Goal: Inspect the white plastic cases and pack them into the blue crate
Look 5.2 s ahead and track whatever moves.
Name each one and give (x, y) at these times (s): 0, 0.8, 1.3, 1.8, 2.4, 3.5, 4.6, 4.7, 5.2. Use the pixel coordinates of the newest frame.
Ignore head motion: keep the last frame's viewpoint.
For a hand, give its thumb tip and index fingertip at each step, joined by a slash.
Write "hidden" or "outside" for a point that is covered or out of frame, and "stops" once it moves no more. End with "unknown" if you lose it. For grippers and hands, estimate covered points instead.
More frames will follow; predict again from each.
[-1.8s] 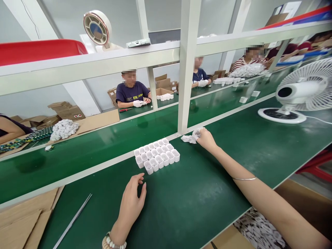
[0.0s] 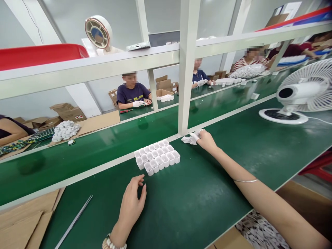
right hand: (193, 135)/(196, 138) (200, 140)/(197, 138) (194, 137)/(195, 134) stops

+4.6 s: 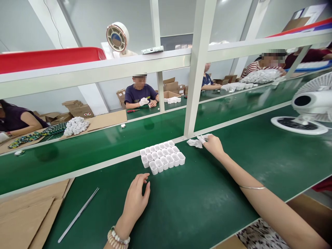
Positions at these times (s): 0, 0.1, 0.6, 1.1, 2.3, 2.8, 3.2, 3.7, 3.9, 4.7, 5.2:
right hand: (201, 139)/(205, 143) (200, 139)/(204, 143) (199, 141)/(200, 140) (202, 141)/(203, 141) (202, 141)/(204, 143) (202, 142)/(204, 144) (198, 141)/(201, 142) (199, 144)/(198, 142) (198, 145)/(197, 143) (200, 143)/(200, 143) (201, 143)/(201, 143)

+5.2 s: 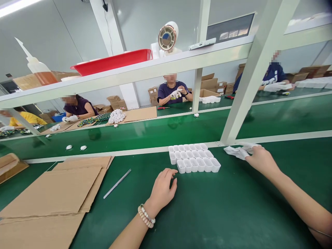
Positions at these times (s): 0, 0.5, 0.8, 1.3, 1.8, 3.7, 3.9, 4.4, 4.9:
white plastic case: (173, 158) (173, 158) (173, 158) (173, 158) (174, 158) (169, 166) (168, 166) (166, 166) (167, 170)
left hand: (175, 179)/(179, 173) (172, 179)/(174, 165) (173, 179)/(175, 163) (173, 177)/(174, 163) (174, 171)/(173, 162) (166, 174)/(173, 165) (167, 173)/(172, 165) (165, 172)/(167, 163) (169, 174)/(169, 165)

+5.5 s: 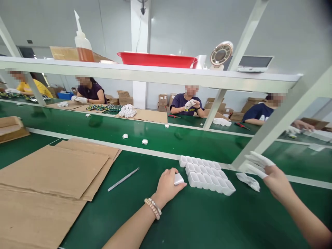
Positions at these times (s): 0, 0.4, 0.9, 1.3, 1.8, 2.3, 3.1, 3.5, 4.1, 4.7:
white plastic case: (178, 179) (181, 178) (180, 172) (186, 178) (194, 187) (194, 188) (192, 186) (196, 189) stops
circuit board with white cap: (145, 142) (145, 142) (158, 137) (214, 179) (224, 185) (219, 184) (217, 181) (213, 185) stops
left hand: (185, 184)/(179, 174) (185, 187)/(181, 172) (185, 179)/(180, 167) (189, 183)/(187, 172) (195, 194)/(200, 181) (195, 194)/(200, 181) (197, 195)/(197, 180) (199, 197)/(198, 183) (199, 198)/(199, 184) (200, 198)/(202, 185)
right hand: (246, 163)/(246, 153) (157, 145)/(153, 140) (157, 142)/(157, 138) (205, 193)/(200, 172) (208, 199)/(208, 178) (206, 198)/(205, 177) (208, 198)/(206, 179) (209, 202)/(206, 189) (204, 207)/(200, 193) (205, 205)/(202, 200)

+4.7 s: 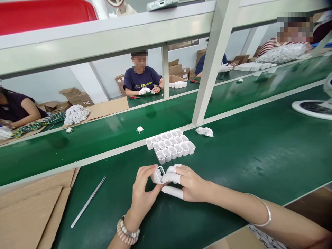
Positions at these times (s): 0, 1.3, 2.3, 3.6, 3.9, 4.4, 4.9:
white plastic case: (158, 175) (165, 121) (180, 104) stops
white plastic case: (149, 144) (149, 144) (121, 133) (137, 139) (139, 139) (137, 136) (133, 136)
circuit board with white cap: (140, 129) (140, 129) (148, 118) (150, 137) (152, 137) (147, 133) (140, 134)
left hand: (163, 181)/(160, 169) (146, 157)/(141, 143) (128, 135)/(123, 125) (139, 131)/(140, 114) (140, 132)/(141, 115) (137, 131)/(138, 114) (133, 130)/(132, 114)
right hand: (165, 189)/(163, 183) (166, 126)/(164, 119) (146, 127)/(142, 112) (152, 153)/(142, 117) (152, 153)/(145, 117) (149, 143)/(149, 123) (153, 142)/(146, 129)

